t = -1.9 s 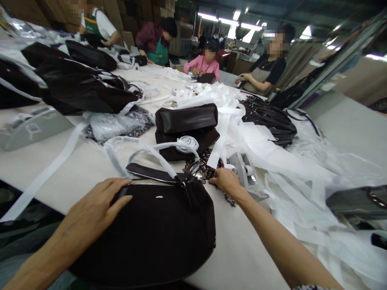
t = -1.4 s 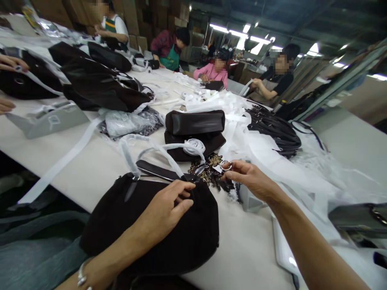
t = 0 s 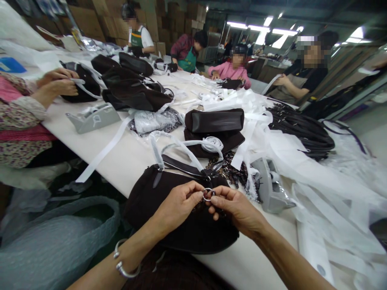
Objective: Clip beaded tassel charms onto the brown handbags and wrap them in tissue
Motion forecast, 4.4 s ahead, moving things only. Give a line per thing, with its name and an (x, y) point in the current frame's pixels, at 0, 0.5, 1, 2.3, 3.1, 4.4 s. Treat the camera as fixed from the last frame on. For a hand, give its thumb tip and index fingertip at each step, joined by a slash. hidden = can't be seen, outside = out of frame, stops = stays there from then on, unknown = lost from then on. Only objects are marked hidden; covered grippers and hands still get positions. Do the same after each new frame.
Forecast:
dark brown handbag with wrapped handles: (180, 213) (180, 213) (180, 213) (181, 208) (179, 208) (176, 221)
leopard flower tassel charm with ring: (209, 201) (208, 196) (233, 211) (215, 189) (212, 188) (210, 206)
left hand: (203, 193)/(208, 196) (206, 188)/(204, 193) (205, 191)/(204, 192) (211, 176)/(210, 176) (211, 179)/(211, 177) (215, 201)/(214, 203)
right hand: (211, 199)/(209, 197) (213, 196)/(213, 190) (227, 191)/(226, 193) (217, 176)/(218, 180) (215, 174)/(216, 179) (212, 215)/(208, 209)

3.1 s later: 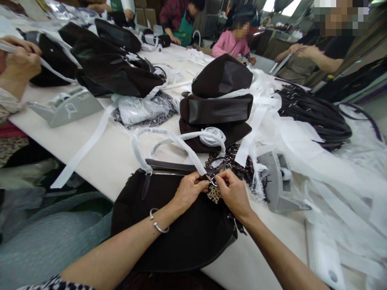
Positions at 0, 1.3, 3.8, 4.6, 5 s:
dark brown handbag with wrapped handles: (174, 222) (173, 253) stops
leopard flower tassel charm with ring: (213, 193) (212, 221) (196, 227) (198, 226) (200, 225)
white tissue sheet: hidden hidden hidden (185, 272) (190, 260)
left hand: (212, 182)/(212, 179) (219, 216)/(217, 215) (204, 219)/(200, 219) (205, 227)/(198, 226) (193, 221)/(184, 209)
right hand: (218, 176)/(218, 182) (215, 235)/(209, 227) unknown

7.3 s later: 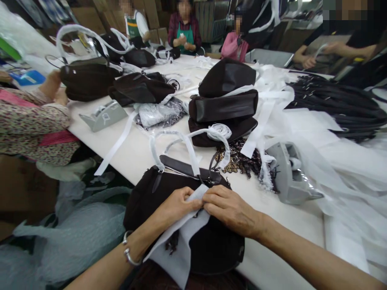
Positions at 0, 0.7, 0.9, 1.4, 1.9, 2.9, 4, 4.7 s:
white tissue sheet: (180, 238) (176, 239) (181, 236) (182, 234) (184, 223) (179, 228) (177, 233) (178, 232)
left hand: (203, 203)/(197, 201) (204, 213)/(200, 200) (207, 214)/(199, 197) (204, 207)/(202, 198) (204, 199)/(198, 201) (204, 199)/(195, 200) (197, 201)/(192, 198) (195, 201)/(192, 197)
right hand: (207, 212)/(207, 215) (199, 205)/(194, 187) (200, 203)/(198, 190) (205, 194)/(209, 193) (210, 188)/(207, 186) (324, 199)/(320, 201) (196, 190)/(199, 189) (203, 199)/(202, 189)

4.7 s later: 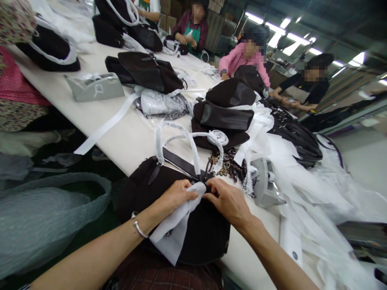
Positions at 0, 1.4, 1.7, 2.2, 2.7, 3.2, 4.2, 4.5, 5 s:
white tissue sheet: (178, 223) (161, 231) (162, 216) (165, 216) (172, 219) (171, 224) (165, 230) (165, 222) (169, 218)
left hand: (197, 196)/(193, 192) (171, 217)/(173, 202) (166, 223)/(163, 224) (165, 222)/(163, 213) (171, 226)/(166, 227) (172, 231)/(165, 230) (171, 235)/(164, 227) (168, 230)/(165, 229) (167, 228)/(164, 228)
right hand: (205, 195)/(205, 186) (169, 223)/(169, 207) (165, 222)/(167, 204) (164, 223)/(171, 204) (287, 183)/(282, 182) (281, 185)/(279, 188) (170, 222)/(171, 210) (169, 217)/(172, 210) (168, 218)/(175, 219)

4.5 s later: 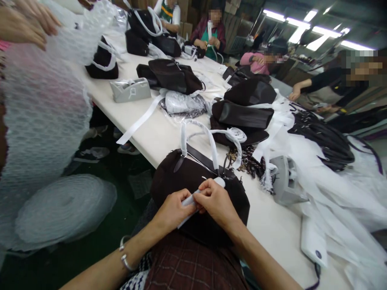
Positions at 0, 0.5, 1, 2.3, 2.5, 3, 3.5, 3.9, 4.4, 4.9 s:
white tissue sheet: (193, 200) (197, 198) (199, 201) (224, 188) (224, 189) (220, 198) (224, 194) (224, 194) hidden hidden
left hand: (197, 206)/(193, 206) (195, 205)/(192, 206) (198, 203)/(194, 199) (223, 188)/(225, 185) (223, 188)/(222, 188) (226, 187)/(226, 186) (225, 185)/(221, 188) (225, 185)/(222, 187) (264, 178)/(271, 178) (283, 176)/(277, 182)
right hand: (197, 196)/(199, 191) (196, 198)/(202, 199) (202, 205)/(212, 208) (231, 188)/(227, 183) (229, 187)/(224, 181) (228, 186)/(225, 187) (278, 178)/(273, 179) (267, 183)/(266, 185) (284, 184)/(278, 183) (328, 198)/(323, 195)

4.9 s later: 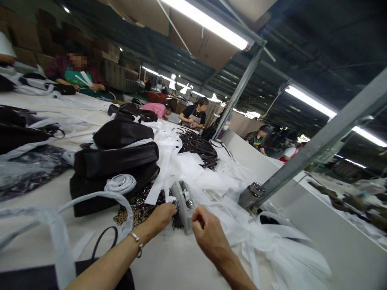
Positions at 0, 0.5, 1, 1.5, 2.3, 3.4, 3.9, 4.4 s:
left hand: (175, 210)/(174, 219) (174, 210)/(174, 214) (173, 214)/(170, 215) (175, 217)/(171, 219) (124, 265)/(127, 278) outside outside outside
right hand: (198, 223)/(194, 223) (182, 214)/(174, 206) (183, 214)/(181, 220) (189, 212)/(187, 216) (145, 251)/(146, 255) outside outside (104, 282)/outside

